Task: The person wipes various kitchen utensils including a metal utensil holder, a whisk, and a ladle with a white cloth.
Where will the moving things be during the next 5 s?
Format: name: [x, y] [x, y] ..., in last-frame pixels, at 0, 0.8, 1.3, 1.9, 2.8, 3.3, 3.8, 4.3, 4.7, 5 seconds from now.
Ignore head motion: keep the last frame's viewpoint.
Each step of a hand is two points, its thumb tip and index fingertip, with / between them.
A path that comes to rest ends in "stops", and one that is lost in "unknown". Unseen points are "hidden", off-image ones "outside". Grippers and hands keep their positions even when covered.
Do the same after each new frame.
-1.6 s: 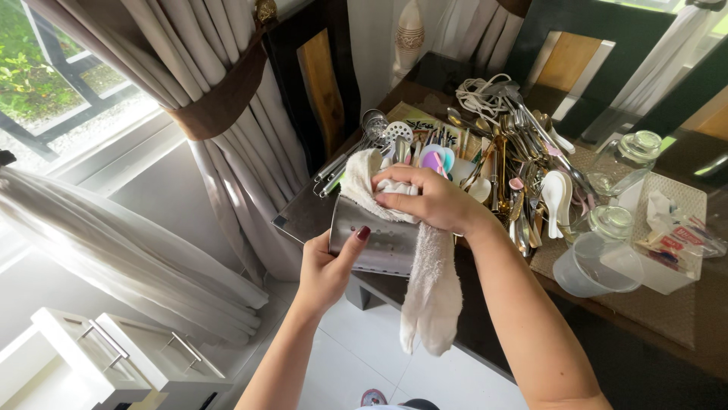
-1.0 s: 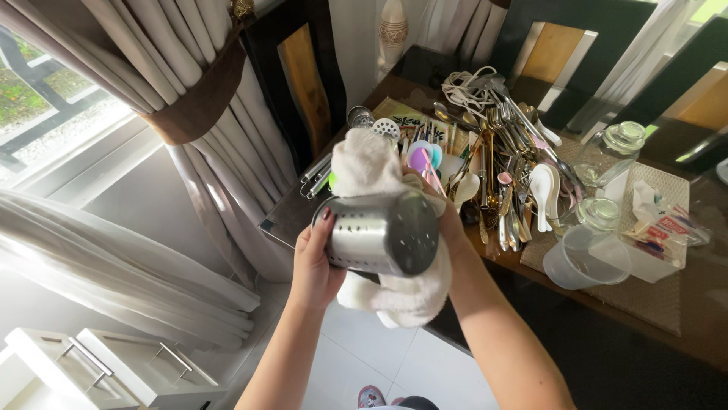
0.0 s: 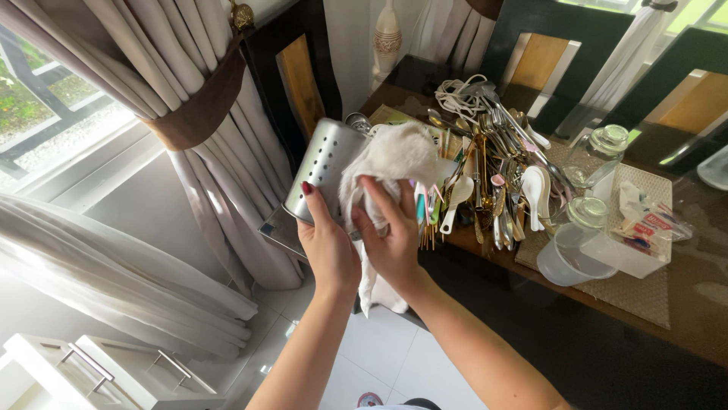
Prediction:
perforated steel utensil holder: [328, 173] [348, 218] [299, 203] [284, 212] stops
perforated steel utensil holder: hidden [349, 227] [349, 227] [349, 227] [360, 227] [364, 227] [354, 223] [385, 237] [400, 196] [404, 173]
white cloth: [392, 182] [402, 240] [396, 243] [379, 237] [389, 283] [388, 287] [383, 282] [390, 317] [410, 270] [425, 250]
left hand: [303, 189]/[327, 172] [321, 217]/[327, 212] [320, 217]/[317, 206] [286, 232]/[295, 223] [308, 205]/[301, 185] [330, 217]/[328, 200] [328, 219]/[326, 189] [361, 214]/[372, 188] [371, 186]/[369, 160] [378, 175]/[368, 153]
right hand: [354, 210]/[362, 178] [394, 179]/[385, 168] [406, 202]/[399, 188] [366, 208]/[367, 194] [362, 261]/[368, 257] [359, 248]/[370, 233] [384, 217]/[376, 214] [368, 289]/[363, 260] [401, 222]/[400, 204] [448, 163]/[422, 172]

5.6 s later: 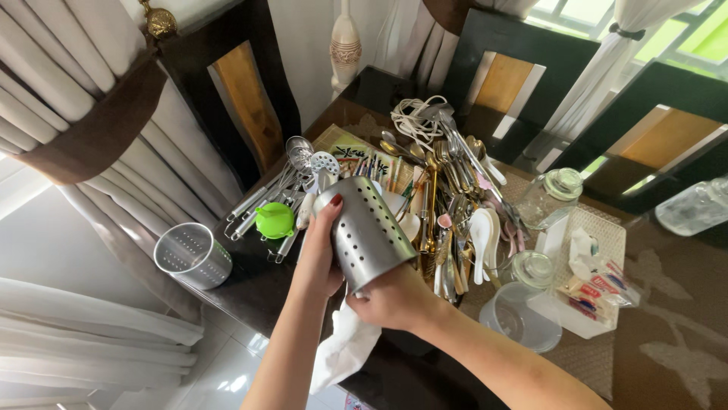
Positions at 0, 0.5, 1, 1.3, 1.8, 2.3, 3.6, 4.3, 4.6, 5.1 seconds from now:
perforated steel utensil holder: [364, 233] [389, 215] [386, 220] [390, 213] [397, 219] [397, 220] [425, 230] [427, 229] [424, 237] [421, 242]
white cloth: [345, 342] [387, 326] [390, 339] [394, 308] [415, 327] [406, 319] [431, 331] [437, 315] [420, 319] [425, 312]
left hand: [333, 205]/[342, 198] [346, 204]/[350, 188] [359, 191]/[357, 185] [343, 199]/[351, 182] [346, 213]/[355, 188] [336, 216]/[349, 181] [376, 210]/[391, 207] [359, 203]/[388, 198] [396, 225]/[422, 223] [373, 223]/[398, 223]
right hand: [351, 288]/[350, 277] [397, 253]/[390, 208] [378, 271]/[368, 254] [387, 259]/[395, 221] [396, 263]/[382, 226] [393, 268]/[392, 251] [436, 238]/[420, 230] [469, 205]/[447, 217] [469, 204]/[450, 215] [486, 199]/[474, 201]

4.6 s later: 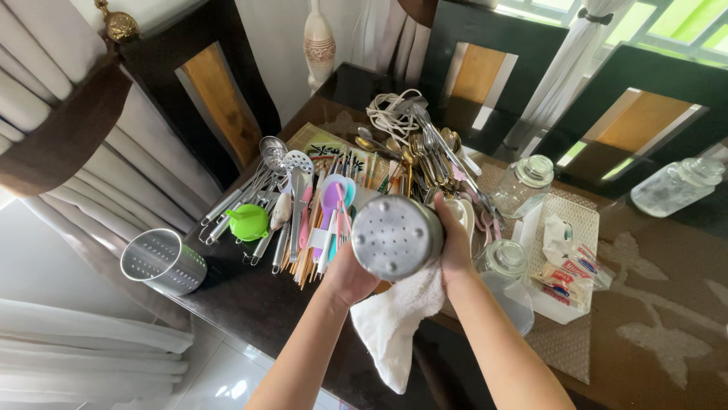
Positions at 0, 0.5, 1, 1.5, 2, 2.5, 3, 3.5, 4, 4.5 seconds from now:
perforated steel utensil holder: [396, 237] [393, 242] [381, 210] [385, 190] [353, 215] [381, 268] [380, 242] [336, 194] [327, 193] [332, 233]
white cloth: [396, 319] [398, 312] [412, 270] [393, 253] [384, 234] [387, 239] [406, 294] [365, 308] [367, 242] [376, 266]
left hand: [368, 225]/[395, 223] [345, 225]/[370, 223] [328, 212]/[355, 197] [327, 209]/[363, 197] [335, 217]/[359, 232] [377, 281]/[377, 254] [379, 258]/[374, 241] [357, 218]/[364, 217] [332, 219]/[352, 217] [347, 274]/[352, 262]
right hand: [440, 202]/[425, 213] [456, 196]/[444, 198] [406, 258]/[414, 234] [373, 274]/[370, 249] [367, 260]/[364, 234] [390, 245]/[381, 233] [435, 204]/[415, 209] [386, 231]/[363, 224] [357, 237]/[352, 217] [383, 193]/[366, 183]

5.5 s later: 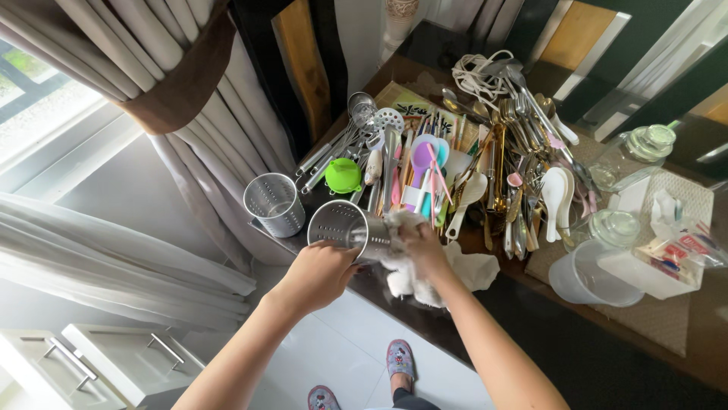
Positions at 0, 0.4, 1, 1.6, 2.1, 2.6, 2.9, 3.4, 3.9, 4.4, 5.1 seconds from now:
perforated steel utensil holder: [347, 232] [319, 225] [316, 219] [317, 227] stops
white cloth: [438, 269] [427, 261] [430, 260] [452, 260] [453, 276] [456, 273] [454, 281] [455, 315] [467, 340] [564, 396] outside
left hand: [355, 271]/[354, 260] [319, 254]/[329, 245] [314, 243]/[328, 232] [408, 261]/[399, 222] [417, 254]/[417, 234] [418, 258]/[418, 237] [418, 266]/[418, 243] [413, 283]/[412, 258] [420, 319]/[409, 282] [495, 360]/[480, 323] outside/[599, 377]
right hand: [397, 229]/[397, 229] [381, 262]/[386, 248] [382, 262]/[386, 249] [391, 272]/[394, 246] [417, 270]/[407, 264] [421, 267]/[409, 260] [420, 273]/[411, 264] [433, 301]/[427, 290] [440, 322]/[437, 314] [522, 368]/[520, 364] outside

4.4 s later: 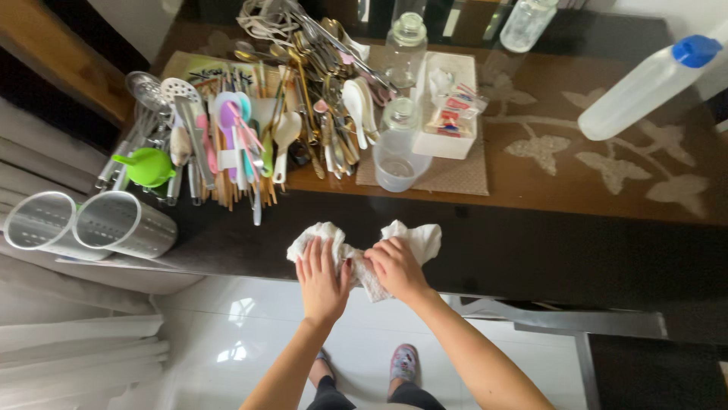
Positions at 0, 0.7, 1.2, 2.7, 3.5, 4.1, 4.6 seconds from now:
perforated steel utensil holder: [124, 224] [124, 224] [124, 224] [124, 224] [129, 216] [166, 197] [300, 144]
white cloth: [364, 260] [441, 257] [380, 251] [274, 214] [280, 206] stops
clear round plastic container: [400, 161] [400, 161] [400, 161] [400, 161] [400, 161] [400, 161] [433, 160]
left hand: [348, 263]/[327, 239] [454, 274]/[427, 237] [386, 267]/[375, 232] [251, 207]/[235, 182] [185, 201]/[137, 182] [180, 211]/[177, 184] [300, 169]/[311, 142]
right hand: [372, 258]/[369, 257] [467, 254]/[475, 240] [386, 252]/[387, 234] [271, 184]/[262, 180] [270, 168]/[264, 168] [326, 164]/[319, 158] [420, 186]/[414, 184]

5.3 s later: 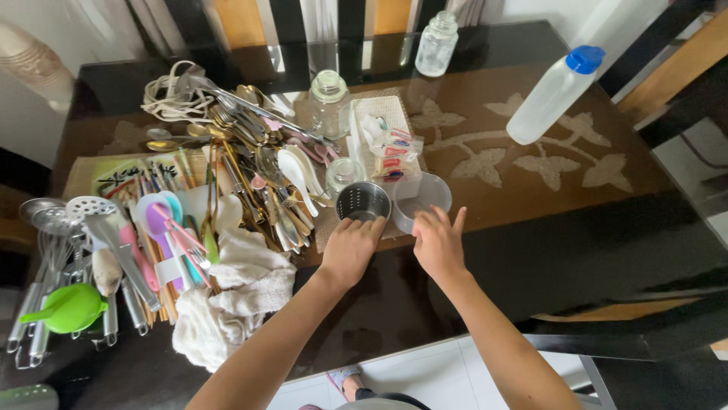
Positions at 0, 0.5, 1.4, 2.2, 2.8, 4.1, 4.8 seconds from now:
perforated steel utensil holder: outside outside outside outside [14, 355] [26, 360] [26, 360]
green plastic funnel: [71, 309] [71, 309] [71, 309] [71, 309] [46, 295] [202, 177] [202, 173]
left hand: [369, 239]/[377, 225] [379, 235]/[386, 211] [186, 283]/[171, 263] outside [31, 363]/[27, 342] [85, 255]/[33, 269] [75, 256]/[31, 275]
right hand: [423, 232]/[420, 233] [404, 228]/[398, 227] [234, 262]/[227, 265] [83, 319]/[53, 318] [65, 306]/[34, 311] [219, 171]/[206, 159] [166, 239]/[153, 235]

